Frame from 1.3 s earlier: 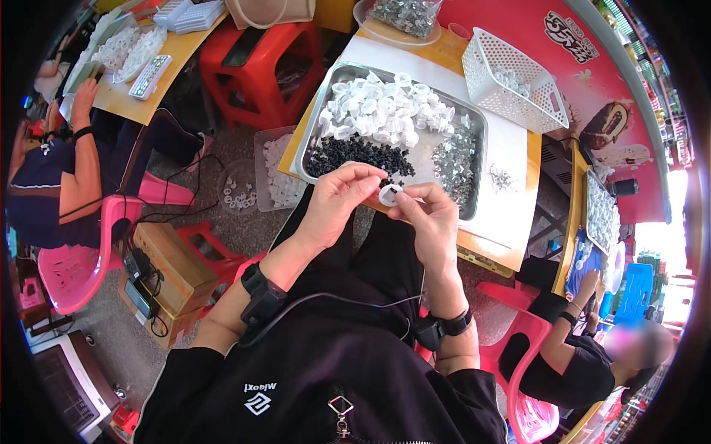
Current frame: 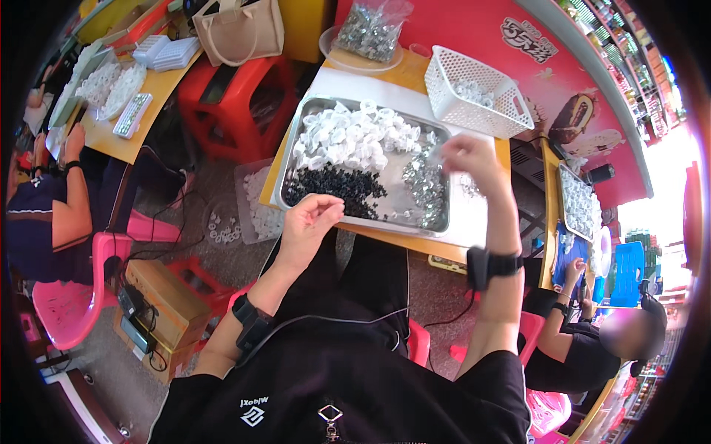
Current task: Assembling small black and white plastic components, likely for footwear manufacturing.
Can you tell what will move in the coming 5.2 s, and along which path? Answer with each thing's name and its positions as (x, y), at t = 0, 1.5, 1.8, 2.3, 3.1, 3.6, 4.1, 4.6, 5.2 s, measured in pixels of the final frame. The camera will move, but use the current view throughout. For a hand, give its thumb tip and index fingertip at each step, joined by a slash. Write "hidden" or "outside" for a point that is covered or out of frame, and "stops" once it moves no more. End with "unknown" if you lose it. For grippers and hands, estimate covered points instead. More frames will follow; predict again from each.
white round plastic cap: hidden (348, 213) (347, 217) (347, 219) (363, 217) (356, 218) (355, 216) (356, 218) (357, 223)
small silver metal clip: hidden hidden hidden hidden (375, 209) (362, 216) (359, 212) hidden hidden
left hand: (337, 207)/(340, 203) (338, 205)/(351, 197) (334, 208)/(345, 201) (336, 208)/(348, 201) (349, 206)/(366, 204) (342, 204)/(358, 206) (342, 205)/(356, 204) (348, 213)/(359, 209) (352, 216)/(362, 216)
right hand: (443, 148)/(441, 150) (416, 202)/(415, 195) (405, 213)/(403, 207) (399, 201)/(398, 200) (386, 211)/(380, 207) (369, 219)/(369, 211) (363, 228)/(366, 218) (361, 229)/(362, 217) (362, 234)/(360, 220)

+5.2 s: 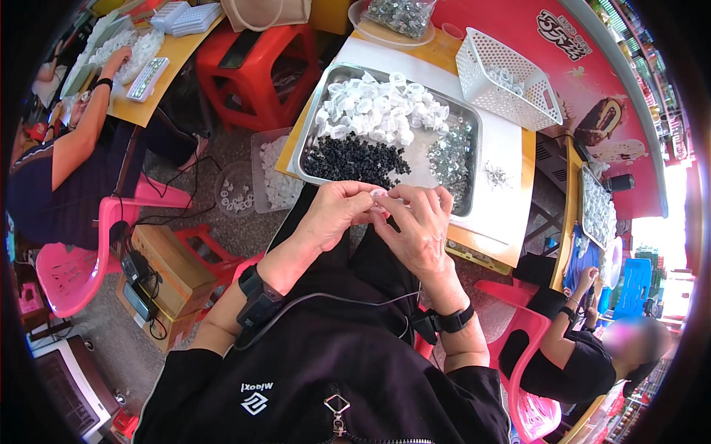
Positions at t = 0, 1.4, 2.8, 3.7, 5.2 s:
white round plastic cap: (378, 199) (358, 185) (368, 184) (368, 195) (380, 190)
small silver metal clip: hidden (359, 185) (369, 184) (369, 195) hidden
small black plastic piece: hidden hidden hidden (403, 186) (382, 185)
left hand: (373, 191)/(384, 192) (340, 175)/(360, 178) (349, 170)/(368, 172) (351, 175)/(368, 181) (367, 187)/(375, 181)
right hand: (382, 211)/(382, 195) (408, 154)/(409, 149) (411, 169)/(405, 159) (411, 188)/(408, 182) (381, 196)/(387, 194)

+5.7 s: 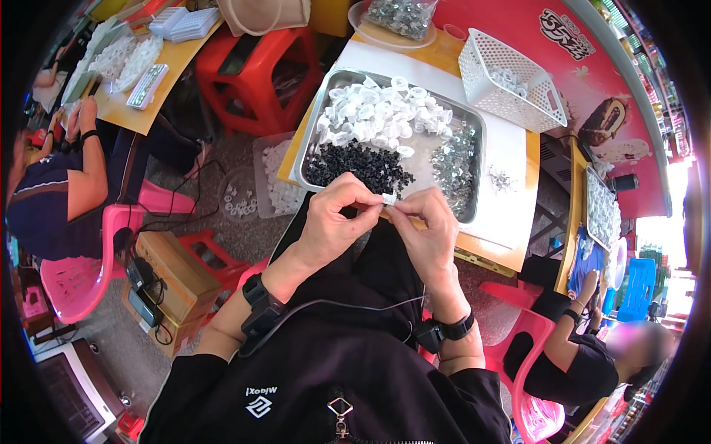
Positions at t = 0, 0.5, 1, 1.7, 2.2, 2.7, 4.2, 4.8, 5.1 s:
white round plastic cap: (388, 200) (380, 207) (365, 211) (374, 200) (387, 198) (389, 198) hidden hidden hidden
white round plastic cap: hidden hidden hidden hidden hidden hidden (384, 182) (366, 184) (367, 185)
left hand: (376, 206)/(376, 201) (372, 185)/(388, 199) (359, 177)/(373, 206) (362, 178)/(373, 189) (377, 206)/(374, 200) (378, 206)/(378, 201) (372, 175)/(382, 165) (355, 176)/(368, 172) (356, 176)/(368, 172)
right hand: (389, 208)/(401, 205) (389, 207)/(394, 202) (376, 214)/(376, 203) (383, 199)/(387, 194) (396, 208)/(402, 202) (397, 208)/(402, 203) (404, 189)/(406, 184) (442, 199)/(441, 194) (445, 189)/(443, 186)

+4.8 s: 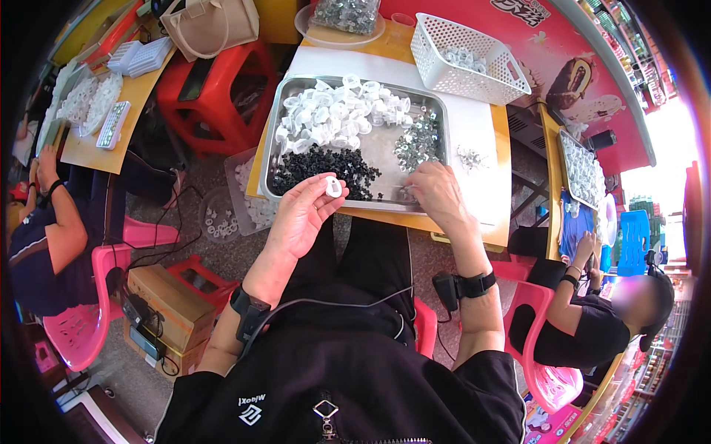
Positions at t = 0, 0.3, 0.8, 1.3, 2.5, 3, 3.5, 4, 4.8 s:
white round plastic cap: (332, 186) (333, 187) (360, 188) (359, 189) (354, 194) (355, 199) (363, 198) (356, 214) (346, 211)
small silver metal clip: hidden hidden (371, 187) (362, 186) hidden hidden hidden hidden (347, 211)
left hand: (319, 181)/(332, 174) (320, 181)/(332, 174) (351, 182)/(363, 173) (353, 187)/(362, 175) (339, 186)/(353, 181) (347, 194)/(357, 189) (346, 192)/(361, 188) (342, 210)/(357, 202) (332, 204)/(347, 201)
right hand: (412, 188)/(411, 183) (413, 177)/(411, 175) (377, 185)/(375, 178) (366, 190)/(367, 182) (364, 207)/(361, 194) (362, 211)/(361, 201) (370, 211)/(363, 198) (364, 226)/(357, 213) (384, 177)/(387, 174)

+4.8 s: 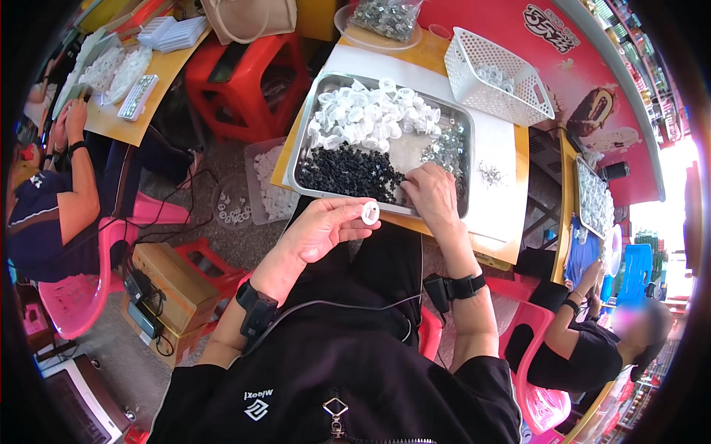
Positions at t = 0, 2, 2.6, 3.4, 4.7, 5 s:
white round plastic cap: (370, 212) (374, 200) (376, 206) (376, 217) (375, 202) (390, 203)
small black plastic piece: hidden (414, 189) (387, 201) (379, 212) hidden hidden
left hand: (357, 203)/(371, 202) (355, 186)/(374, 187) (365, 184)/(376, 196) (368, 193)/(374, 205) (371, 201)/(373, 194) (384, 202)/(383, 198)
right hand: (407, 183)/(410, 181) (421, 192)/(411, 184) (395, 208)/(398, 198) (389, 212)/(390, 205) (384, 203)/(389, 200) (394, 203)/(398, 202)

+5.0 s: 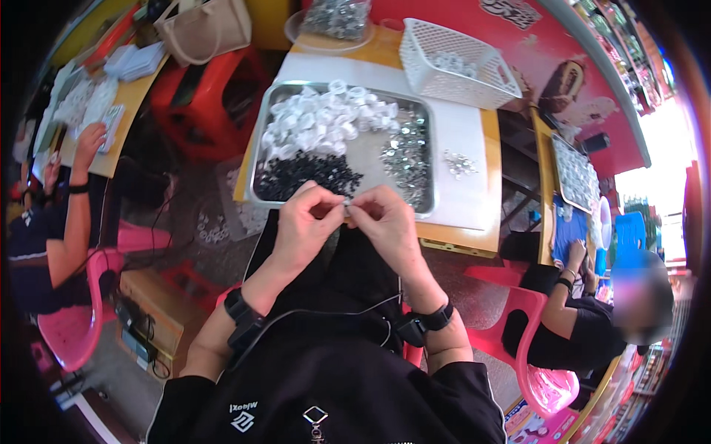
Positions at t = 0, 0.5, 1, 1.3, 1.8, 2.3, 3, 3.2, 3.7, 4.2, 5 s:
white round plastic cap: hidden hidden hidden hidden hidden (343, 150) (347, 172) (342, 174) (328, 188) (325, 190) (334, 196)
left hand: (340, 206)/(339, 202) (331, 211)/(327, 205) (331, 214)/(326, 207) (302, 195)/(308, 194) (291, 191)/(301, 193) (301, 188)/(309, 190) (338, 173)/(339, 160) (334, 177)/(335, 169) (316, 185)/(328, 178) (310, 183)/(323, 179) (317, 187)/(331, 185)
right hand: (351, 205)/(354, 204) (349, 213)/(353, 208) (354, 210)/(355, 202) (451, 87)/(450, 79) (340, 150)/(347, 146) (344, 155)/(352, 148) (362, 160)/(351, 172) (356, 171)/(350, 172) (398, 170)/(395, 167) (387, 195)/(394, 193) (371, 179)/(362, 175)

